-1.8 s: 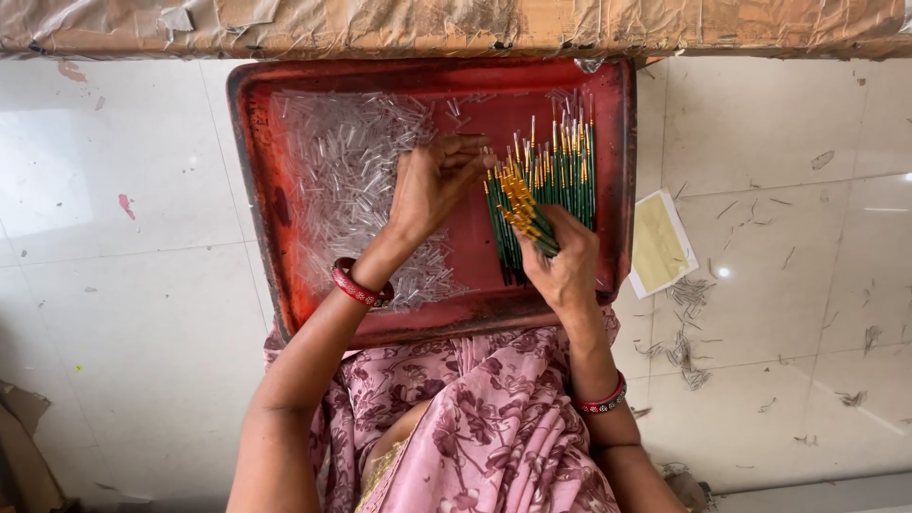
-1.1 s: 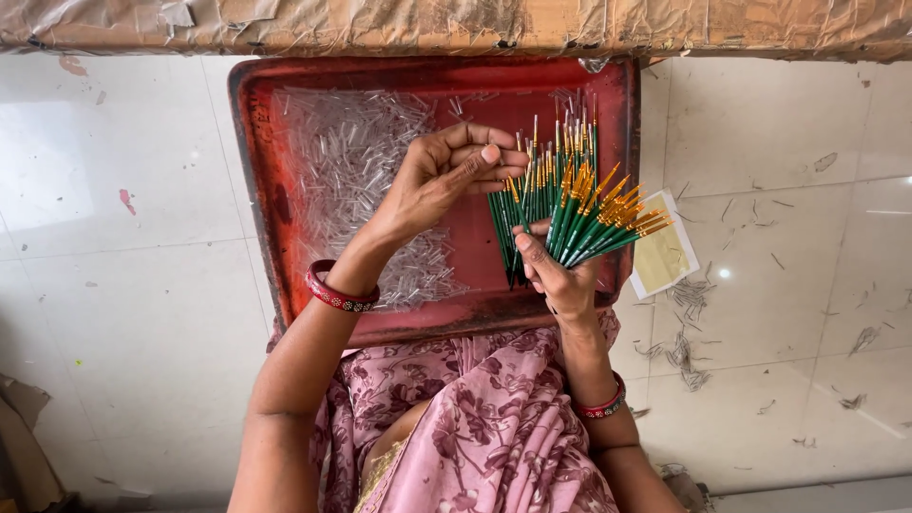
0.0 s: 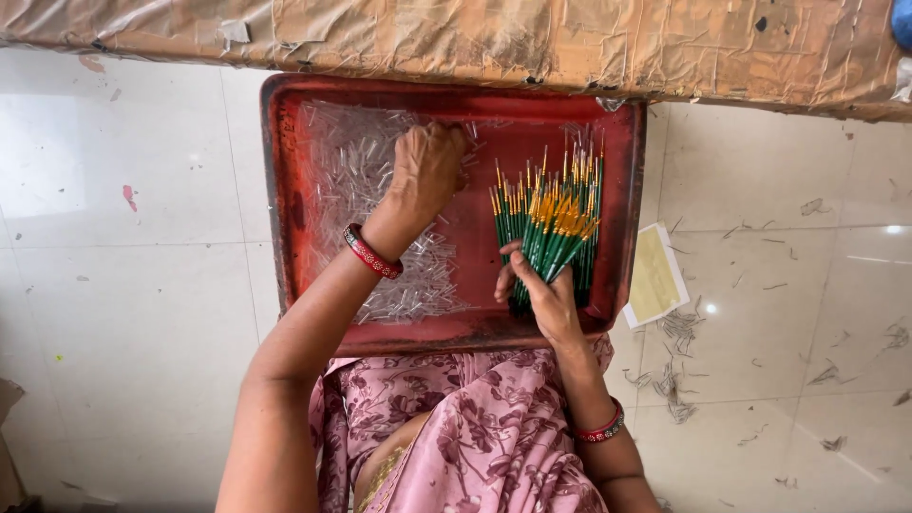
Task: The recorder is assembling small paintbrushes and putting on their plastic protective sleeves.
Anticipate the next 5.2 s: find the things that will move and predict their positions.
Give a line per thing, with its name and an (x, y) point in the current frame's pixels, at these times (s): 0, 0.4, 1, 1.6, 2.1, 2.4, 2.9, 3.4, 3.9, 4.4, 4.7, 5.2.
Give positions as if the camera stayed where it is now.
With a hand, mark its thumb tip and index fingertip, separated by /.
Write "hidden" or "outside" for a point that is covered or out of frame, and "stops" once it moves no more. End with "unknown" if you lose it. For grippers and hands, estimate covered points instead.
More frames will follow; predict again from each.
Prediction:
bunch of green paintbrushes: (553, 248) (543, 245) (574, 235) (596, 251) (599, 256) (561, 237) (593, 249) (598, 253) (592, 236) (600, 256) (585, 258) (598, 237)
left hand: (456, 174)/(442, 148) (455, 150)/(457, 159) (454, 161)/(434, 164) (507, 186)/(520, 178) (519, 186)/(532, 185) (510, 191)/(514, 173) (515, 182)/(533, 175) (519, 184)/(533, 179) (504, 198)/(501, 186) (509, 167)/(529, 163) (516, 182)/(523, 177) (516, 201)/(527, 187)
right hand: (523, 255)/(508, 253) (507, 264)/(494, 269) (539, 247)/(522, 251) (537, 251)/(533, 246) (538, 253)/(548, 249) (541, 236)/(549, 245) (548, 243)/(554, 223) (541, 252)/(545, 242) (551, 234)/(549, 220) (539, 258)/(548, 246) (536, 250)/(543, 239) (556, 235)/(549, 222)

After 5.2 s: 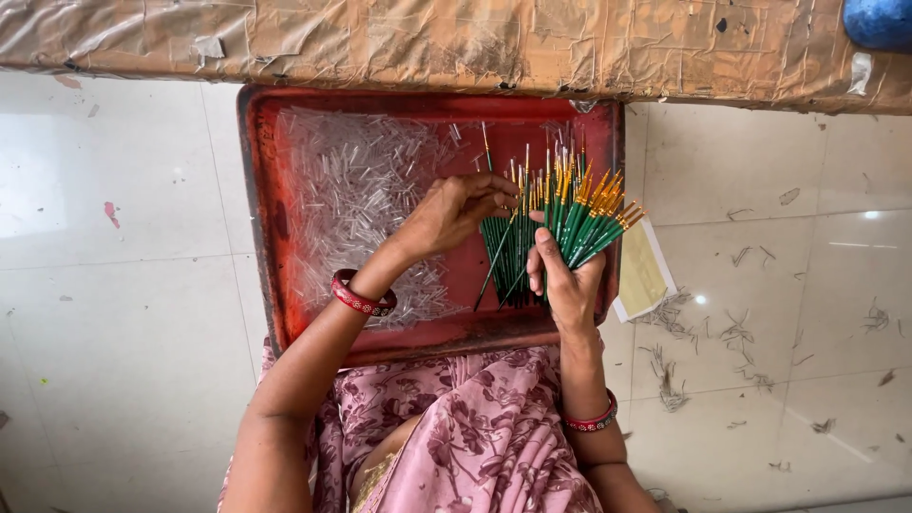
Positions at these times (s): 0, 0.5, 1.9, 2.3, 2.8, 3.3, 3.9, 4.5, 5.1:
bunch of green paintbrushes: (581, 231) (579, 249) (522, 245) (540, 238) (579, 224) (579, 229) (582, 253) (567, 237) (578, 253)
left hand: (500, 199)/(511, 185) (499, 180)/(518, 177) (406, 155)/(394, 141) (409, 165)/(410, 153) (411, 172)/(412, 163) (451, 175)/(454, 163) (497, 176)/(514, 170) (480, 193)/(482, 176) (488, 171)/(505, 166)
right hand: (541, 230)/(533, 218) (519, 257)/(521, 248) (497, 266)/(485, 259) (515, 255)/(501, 250) (549, 228)/(530, 225) (539, 234)/(530, 226) (516, 261)/(518, 259) (525, 235)/(520, 220) (519, 257)/(522, 253)

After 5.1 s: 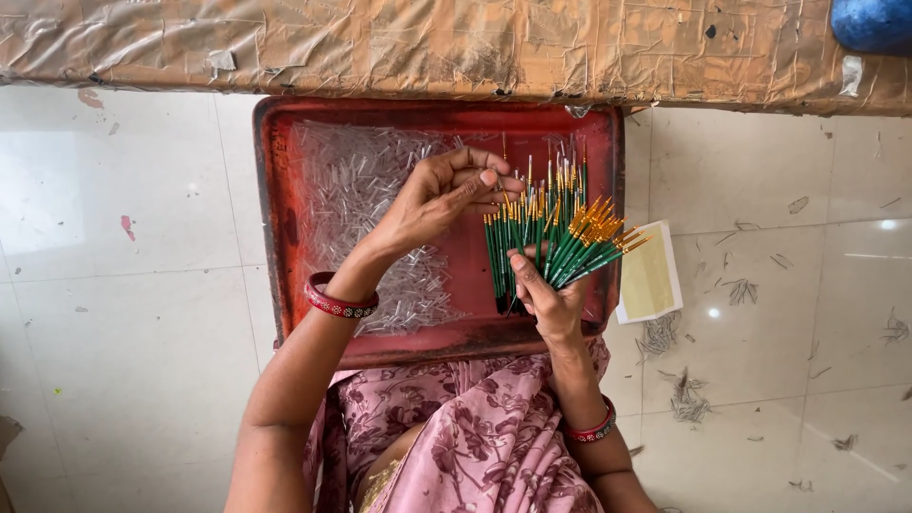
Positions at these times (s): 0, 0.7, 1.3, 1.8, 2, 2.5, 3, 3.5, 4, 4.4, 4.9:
bunch of green paintbrushes: (581, 254) (575, 235) (571, 251) (595, 230) (573, 250) (529, 263) (566, 237) (590, 230) (599, 253) (548, 236) (583, 250)
left hand: (487, 173)/(506, 168) (486, 199)/(486, 186) (489, 180)/(504, 178) (433, 181)/(425, 168) (417, 180)/(414, 172) (413, 195)/(413, 201) (442, 182)/(441, 181) (477, 190)/(485, 179) (508, 175)/(525, 168) (497, 182)/(498, 165) (505, 184)/(520, 178)
right hand: (523, 258)/(526, 254) (532, 237)/(522, 225) (512, 258)/(510, 247) (563, 227)/(562, 216) (542, 255)/(525, 255) (506, 275)/(487, 282) (541, 243)/(519, 240) (547, 239)/(538, 232) (535, 256)/(542, 246) (530, 235)/(535, 228) (528, 254)/(527, 250)

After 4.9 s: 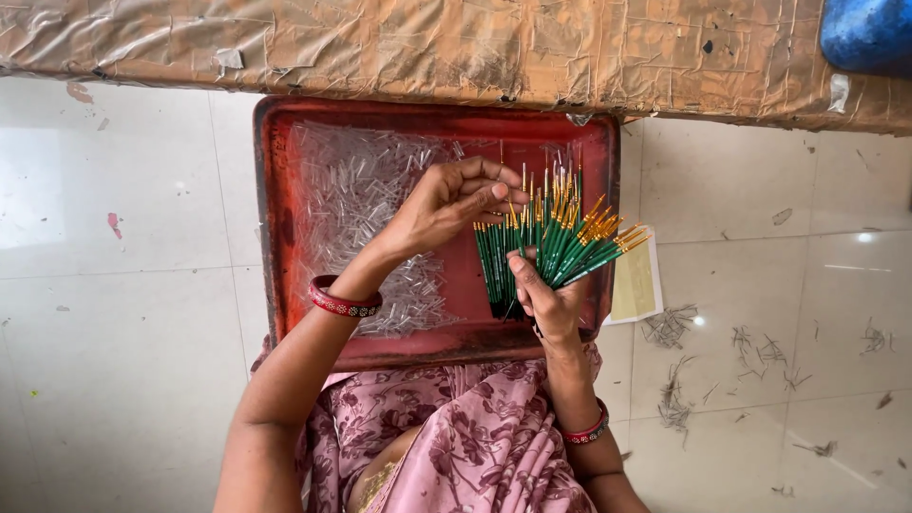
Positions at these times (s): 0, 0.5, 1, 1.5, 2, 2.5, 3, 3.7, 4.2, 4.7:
bunch of green paintbrushes: (573, 256) (560, 257) (569, 240) (569, 252) (557, 236) (560, 254) (531, 245) (573, 239) (564, 238) (557, 245)
left hand: (500, 190)/(514, 185) (503, 198)/(508, 192) (492, 199)/(495, 192) (499, 198)/(508, 196) (481, 203)/(475, 186) (483, 179)/(500, 173) (484, 190)/(472, 195) (403, 191)/(403, 191) (398, 174)/(399, 181) (483, 201)/(496, 184)
right hand: (520, 259)/(519, 256) (520, 253)/(520, 247) (529, 246)/(517, 241) (516, 259)/(511, 256) (527, 243)/(517, 233) (512, 265)/(510, 260) (513, 247)/(510, 246) (542, 242)/(542, 234) (527, 247)/(520, 237) (522, 256)/(506, 259)

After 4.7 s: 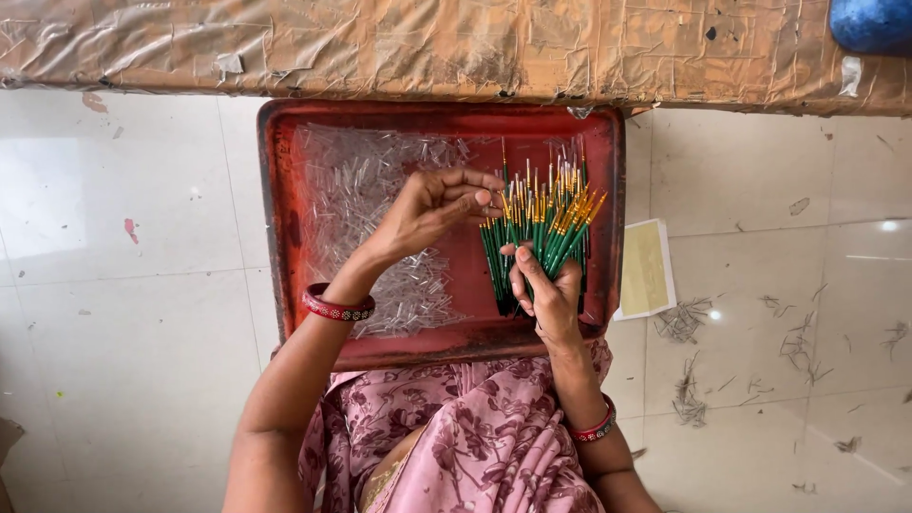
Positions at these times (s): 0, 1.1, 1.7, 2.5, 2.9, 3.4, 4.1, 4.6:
bunch of green paintbrushes: (559, 239) (566, 237) (554, 246) (564, 243) (548, 242) (573, 240) (550, 238) (573, 261)
left hand: (482, 197)/(495, 179) (495, 200)/(501, 189) (503, 200)/(503, 194) (491, 188)/(509, 183) (509, 212)/(500, 213) (399, 238)/(394, 238) (434, 204)/(440, 195) (489, 189)/(506, 182)
right hand: (523, 252)/(507, 254) (529, 248)/(515, 242) (516, 250)/(510, 243) (518, 259)/(510, 256) (515, 250)/(502, 248) (550, 254)/(533, 255) (527, 254)/(507, 256) (521, 273)/(525, 267)

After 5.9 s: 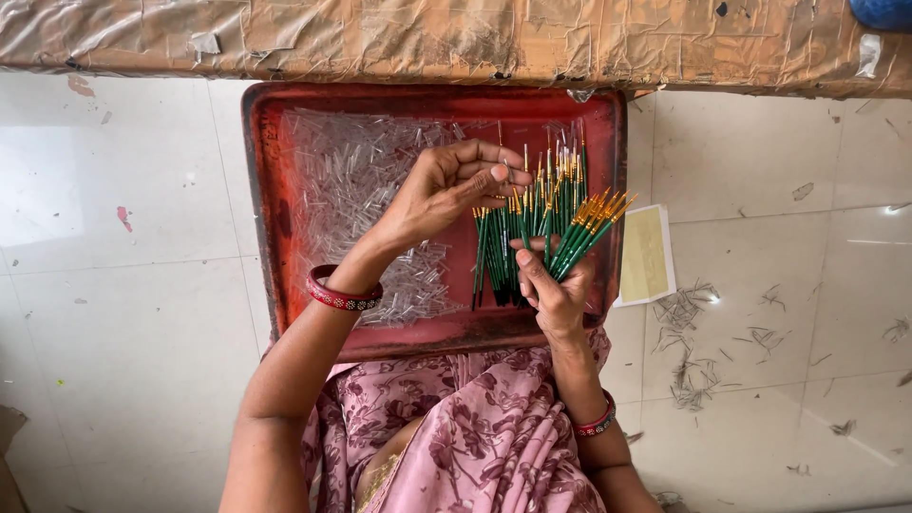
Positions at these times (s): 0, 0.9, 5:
bunch of green paintbrushes: (577, 241) (570, 241) (540, 214)
right hand: (525, 251)/(519, 247) (526, 249)/(512, 251) (521, 231)/(515, 223)

